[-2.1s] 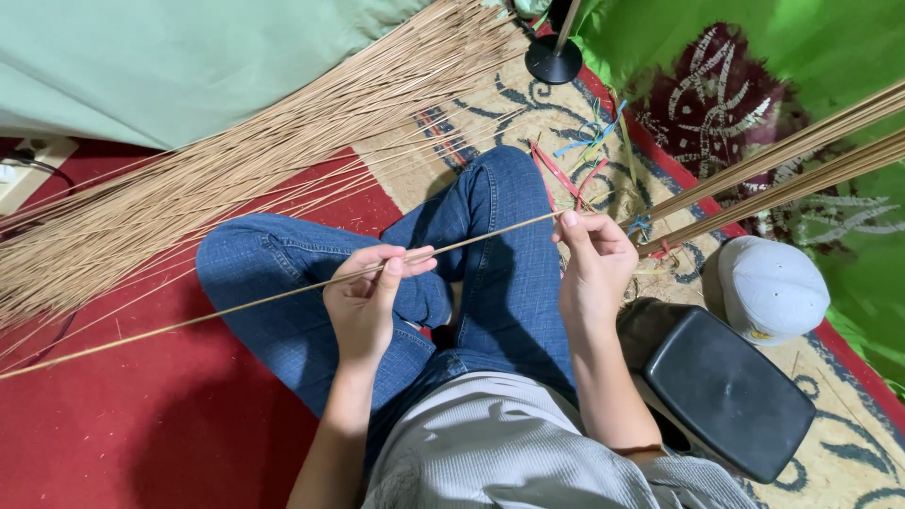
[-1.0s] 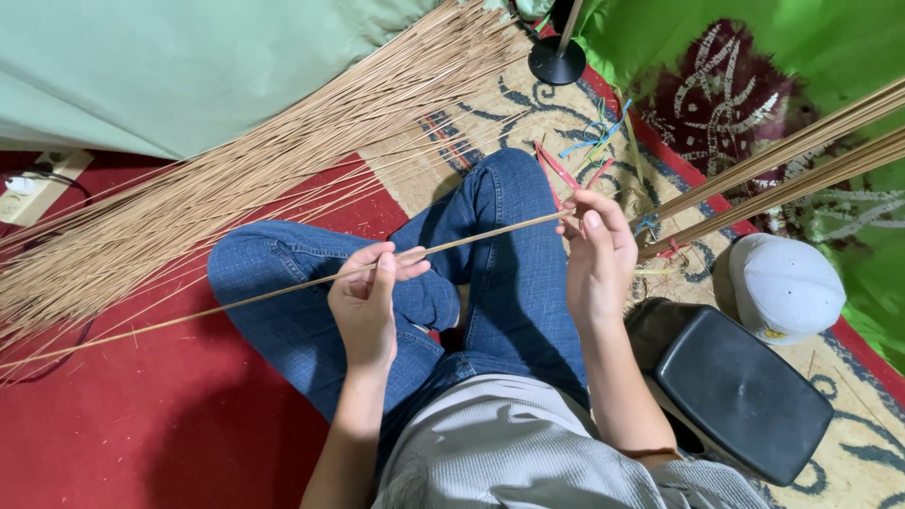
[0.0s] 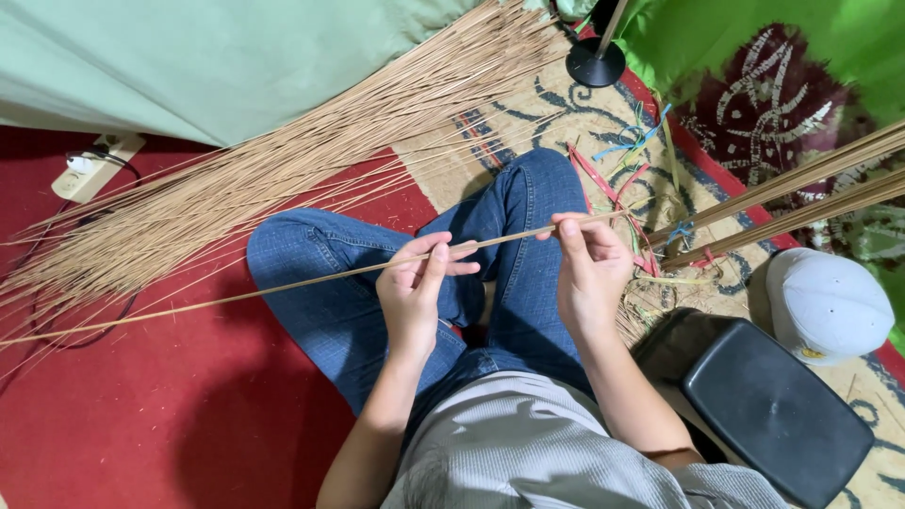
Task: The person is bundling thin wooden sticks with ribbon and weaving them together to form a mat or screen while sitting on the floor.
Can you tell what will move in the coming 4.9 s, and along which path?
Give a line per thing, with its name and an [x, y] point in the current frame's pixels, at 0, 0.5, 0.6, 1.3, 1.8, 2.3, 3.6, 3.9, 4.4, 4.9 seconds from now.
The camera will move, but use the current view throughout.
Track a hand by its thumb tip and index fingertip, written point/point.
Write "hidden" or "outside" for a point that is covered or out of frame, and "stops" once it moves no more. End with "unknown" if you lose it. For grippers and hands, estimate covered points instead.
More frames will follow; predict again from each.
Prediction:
thin wooden stick: [297, 284] [338, 268] [342, 271] [298, 273] [288, 279] [284, 292] [281, 284] [283, 284] [282, 292] [285, 300]
left hand: [435, 245]/[445, 235] [406, 242]/[422, 235] [411, 245]/[428, 238] [439, 247]/[445, 241] [424, 249]/[434, 241] [421, 250]/[431, 244] [419, 261]/[415, 241] [418, 263]/[411, 246] [429, 261]/[428, 259] [434, 259]/[434, 258]
right hand: [567, 221]/[562, 224] [585, 217]/[596, 214] [555, 225]/[572, 218] [577, 233]/[576, 239] [580, 227]/[569, 224] [569, 225]/[562, 236] [566, 249]/[571, 238] [576, 247]/[573, 238] [571, 242]/[564, 230] [557, 233]/[554, 235]

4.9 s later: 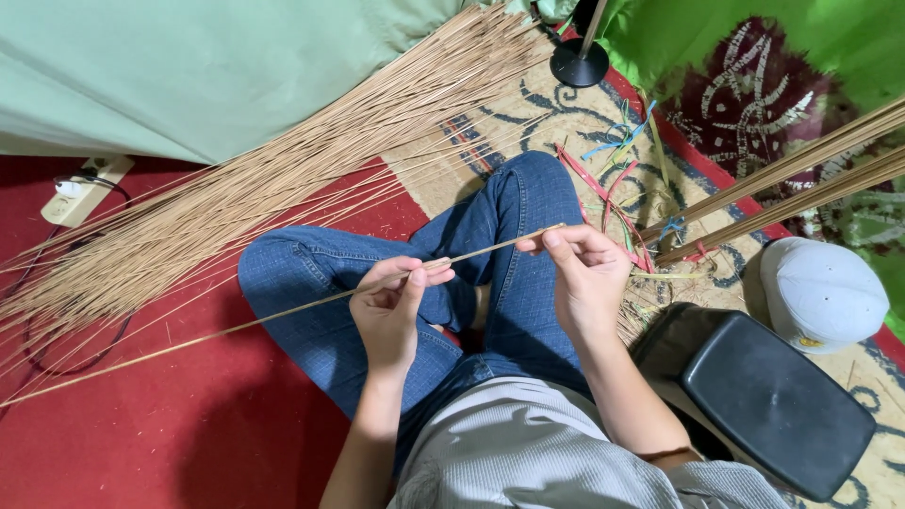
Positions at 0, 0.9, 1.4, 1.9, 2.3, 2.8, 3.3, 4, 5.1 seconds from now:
thin wooden stick: [274, 315] [273, 311] [275, 309] [274, 308] [274, 324] [280, 357] [278, 338] [278, 312] [378, 265]
left hand: [424, 266]/[424, 265] [425, 270]/[427, 268] [419, 268]/[420, 265] [419, 271]/[417, 268] [420, 276]/[418, 276] [432, 290]/[432, 298] [422, 281]/[423, 290] [416, 271]/[416, 271] [425, 253]/[450, 259]
right hand: [545, 234]/[542, 236] [553, 243]/[548, 238] [560, 244]/[547, 235] [545, 250]/[545, 239] [556, 242]/[552, 236] [554, 238]/[552, 239] [539, 247]/[525, 246] [538, 246]/[533, 243] [644, 218]/[661, 209]

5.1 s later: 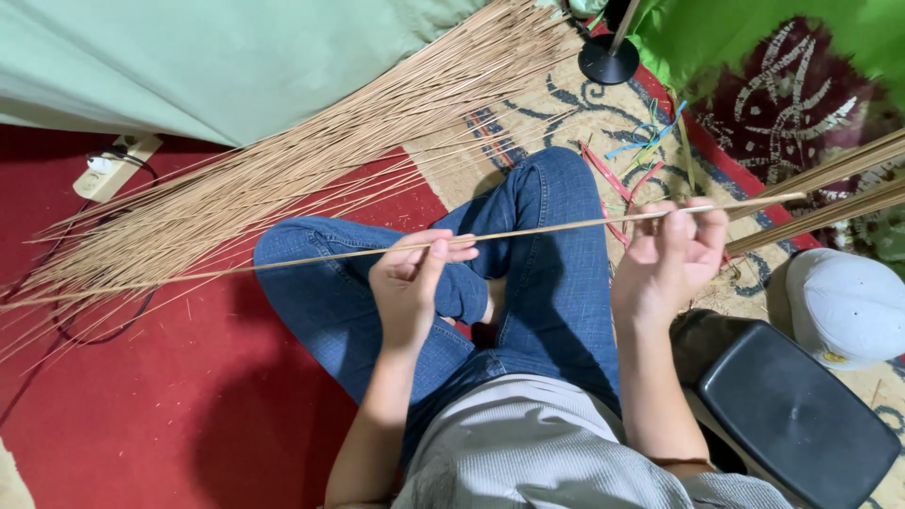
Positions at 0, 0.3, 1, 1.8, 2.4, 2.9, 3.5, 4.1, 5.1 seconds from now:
thin wooden stick: [396, 249] [461, 238] [545, 235] [606, 240] [555, 254] [493, 225] [402, 291] stops
thin wooden stick: hidden hidden hidden hidden hidden hidden hidden [377, 181] [413, 164]
left hand: [444, 239]/[469, 247] [454, 235]/[471, 238] [444, 235]/[470, 234] [367, 237]/[415, 238] [363, 243]/[387, 238] [301, 264]/[235, 280] [318, 309]/[316, 315] [435, 191]/[431, 191] [397, 188]/[396, 175]
right hand: [670, 214]/[689, 206] [642, 214]/[657, 214] [672, 222]/[687, 214] [710, 227]/[717, 215] [594, 246]/[597, 240] [621, 198]/[678, 195] [543, 261]/[541, 260] [488, 160]/[485, 158] [507, 127]/[501, 130]

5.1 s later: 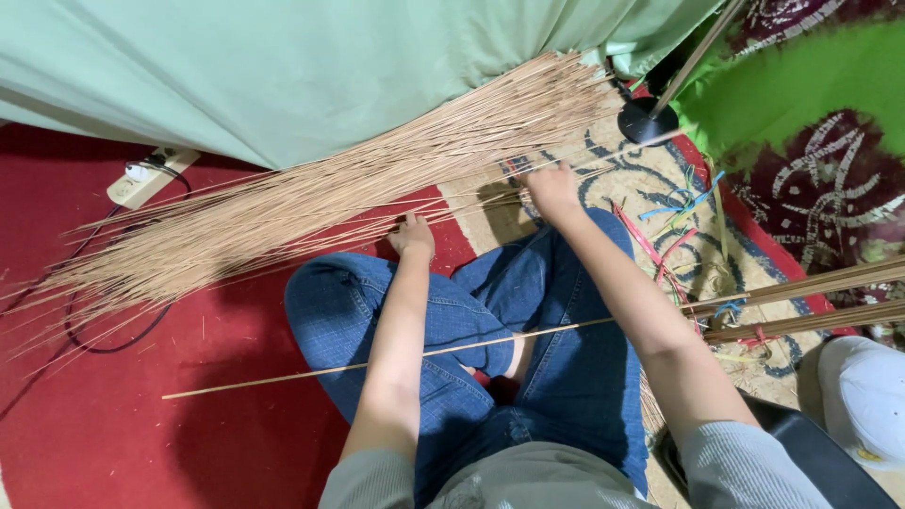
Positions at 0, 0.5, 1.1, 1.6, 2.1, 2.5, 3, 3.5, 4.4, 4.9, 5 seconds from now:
thin wooden stick: [438, 213] [499, 222] [451, 291] [400, 306] [335, 331] [325, 345] [325, 353] [326, 361] [324, 370] [323, 380] [323, 381]
left hand: [420, 236]/[420, 222] [429, 237]/[404, 225] [340, 297]/[280, 296] [366, 307]/[362, 291] [460, 321]/[478, 310] [451, 334]/[469, 321] [438, 336]/[455, 326] [437, 343]/[453, 334] [437, 345]/[452, 336] [447, 351]/[462, 344] [446, 351]/[460, 345]
right hand: [536, 188]/[530, 189] [633, 189]/[650, 187] [646, 272]/[675, 268] [653, 291]/[658, 285] [622, 325]/[619, 318] [656, 337]/[616, 318] [638, 334]/[617, 324] [616, 335]/[616, 334] [625, 343]/[611, 329] [625, 332]/[620, 329] [624, 330]/[621, 328]

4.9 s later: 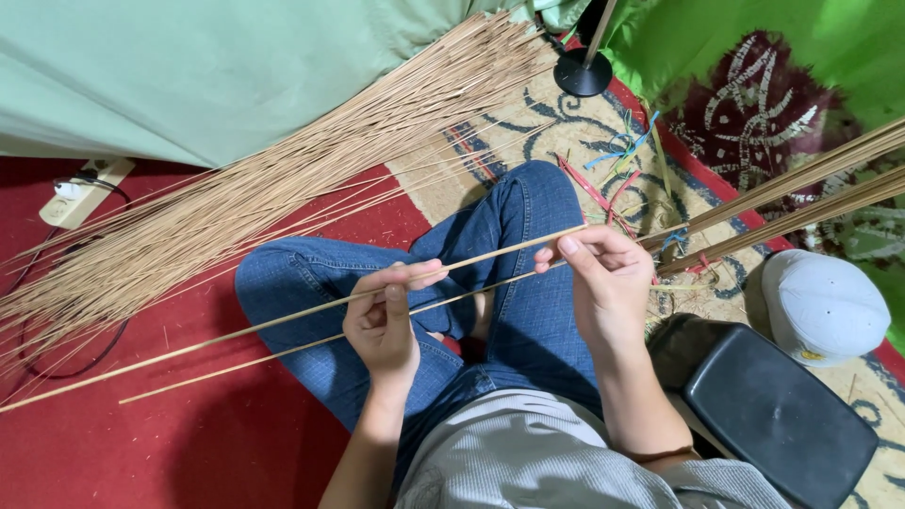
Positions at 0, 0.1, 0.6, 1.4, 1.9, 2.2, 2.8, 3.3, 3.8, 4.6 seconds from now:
thin wooden stick: [280, 320] [280, 322] [281, 320] [283, 317] [301, 308] [342, 275] [453, 248] [467, 247] [509, 258] [597, 257]
left hand: [396, 279]/[411, 273] [395, 279]/[410, 274] [391, 281]/[408, 274] [401, 280]/[416, 273] [421, 268]/[435, 264] [423, 258]/[437, 257] [399, 248]/[421, 246] [332, 253]/[381, 250] [392, 264]/[437, 278] [370, 263]/[408, 259]
right hand: [561, 241]/[557, 239] [561, 240]/[559, 239] [532, 262]/[515, 278] [536, 256]/[551, 239] [603, 226]/[591, 227] [616, 217]/[618, 215] [663, 236]/[670, 229] [688, 229]/[698, 218] [616, 242]/[632, 230] [640, 251]/[668, 243]

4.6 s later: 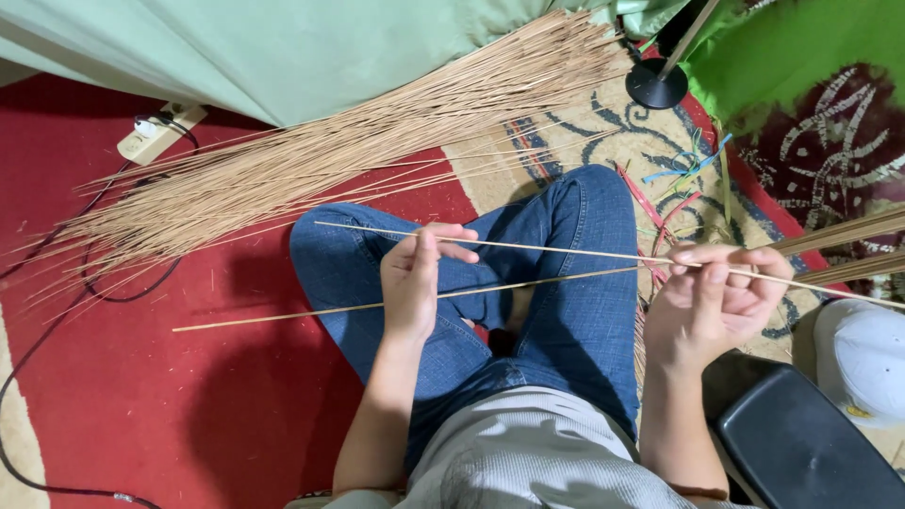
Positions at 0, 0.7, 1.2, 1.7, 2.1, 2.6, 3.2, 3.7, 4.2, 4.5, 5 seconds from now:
thin wooden stick: [665, 262] [674, 274] [730, 284] [746, 264] [718, 288] [641, 272] [547, 235] [504, 228] [431, 229] [398, 249] [365, 236]
left hand: [434, 233]/[468, 236] [395, 229]/[428, 230] [489, 248]/[519, 251] [473, 233]/[499, 247] [514, 251]/[544, 262] [484, 250]/[532, 265] [399, 224]/[444, 231] [409, 224]/[453, 224] [415, 221]/[455, 220] [473, 234]/[507, 233] [449, 230]/[472, 231]
right hand: [710, 263]/[741, 259] [749, 294]/[789, 296] [701, 270]/[723, 281] [706, 257]/[721, 250] [650, 273]/[661, 271] [679, 266]/[697, 266] [724, 241]/[742, 240] [704, 225]/[707, 219] [678, 225]/[675, 220] [644, 234]/[642, 230] [654, 239]/[655, 232]

